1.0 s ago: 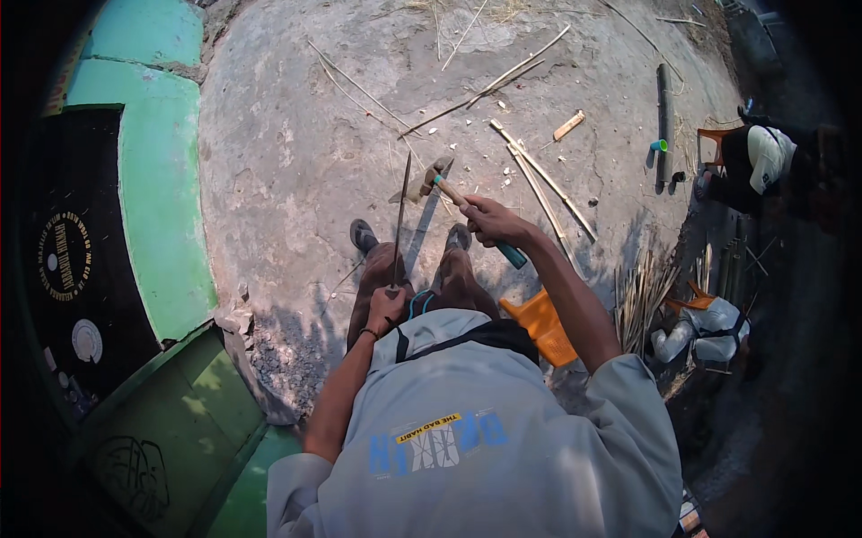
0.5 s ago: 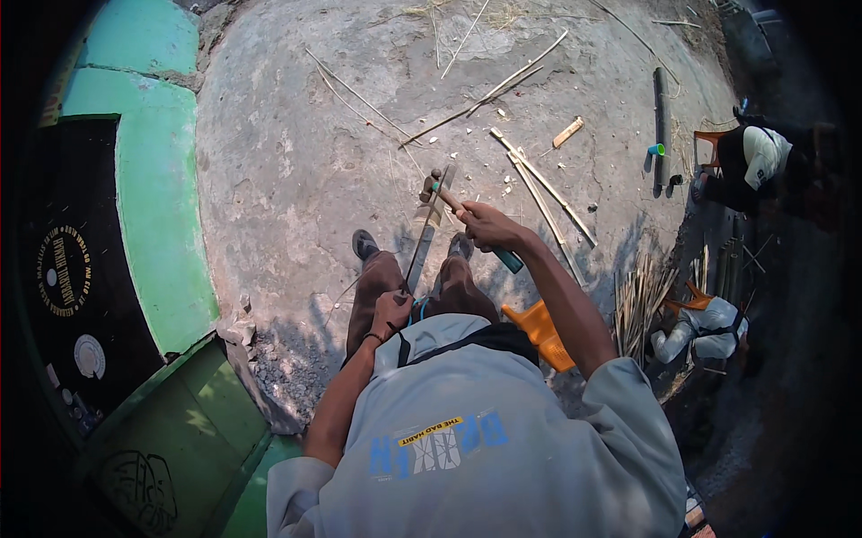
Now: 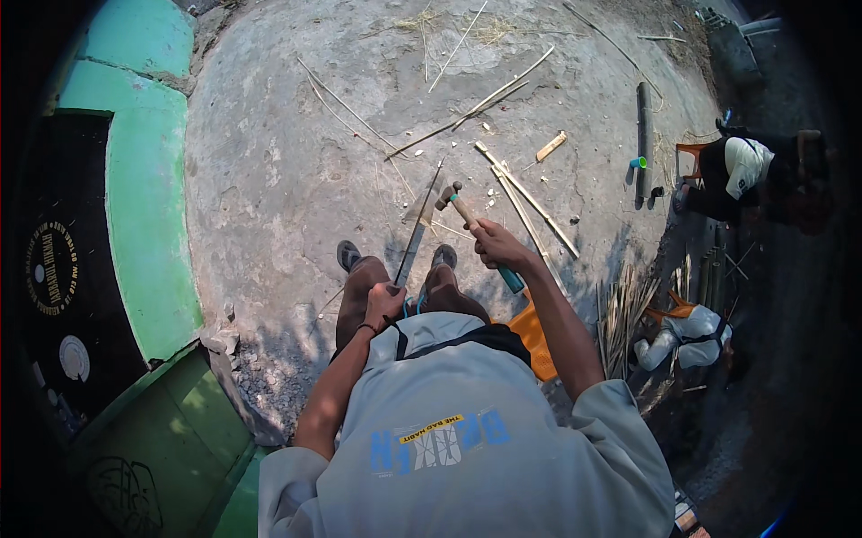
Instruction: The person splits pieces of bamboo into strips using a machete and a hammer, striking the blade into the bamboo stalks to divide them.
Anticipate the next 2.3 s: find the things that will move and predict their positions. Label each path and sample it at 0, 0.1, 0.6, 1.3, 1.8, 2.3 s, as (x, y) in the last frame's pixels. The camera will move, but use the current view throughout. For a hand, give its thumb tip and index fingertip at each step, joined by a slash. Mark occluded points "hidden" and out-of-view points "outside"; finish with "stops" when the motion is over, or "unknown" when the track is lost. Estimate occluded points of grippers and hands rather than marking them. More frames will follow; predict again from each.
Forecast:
machete: (419, 225) (424, 217) (438, 194) (430, 189) (438, 165) (440, 150)
hammer with teal grip: (480, 234) (501, 211) (479, 205) (499, 195) (504, 156) (512, 112)
short bamboo piece: (422, 219) (424, 217) (442, 187) (437, 187) (445, 157) (445, 144)
left hand: (405, 283)/(399, 289) (408, 278)/(401, 284) (418, 257)/(411, 266) (414, 248)/(409, 255) (411, 218)/(402, 227) (408, 207)/(397, 216)
right hand: (473, 223)/(473, 234) (494, 204)/(493, 212) (482, 221)/(486, 210) (498, 206)/(505, 204) (499, 169)/(506, 173) (499, 133)/(506, 140)

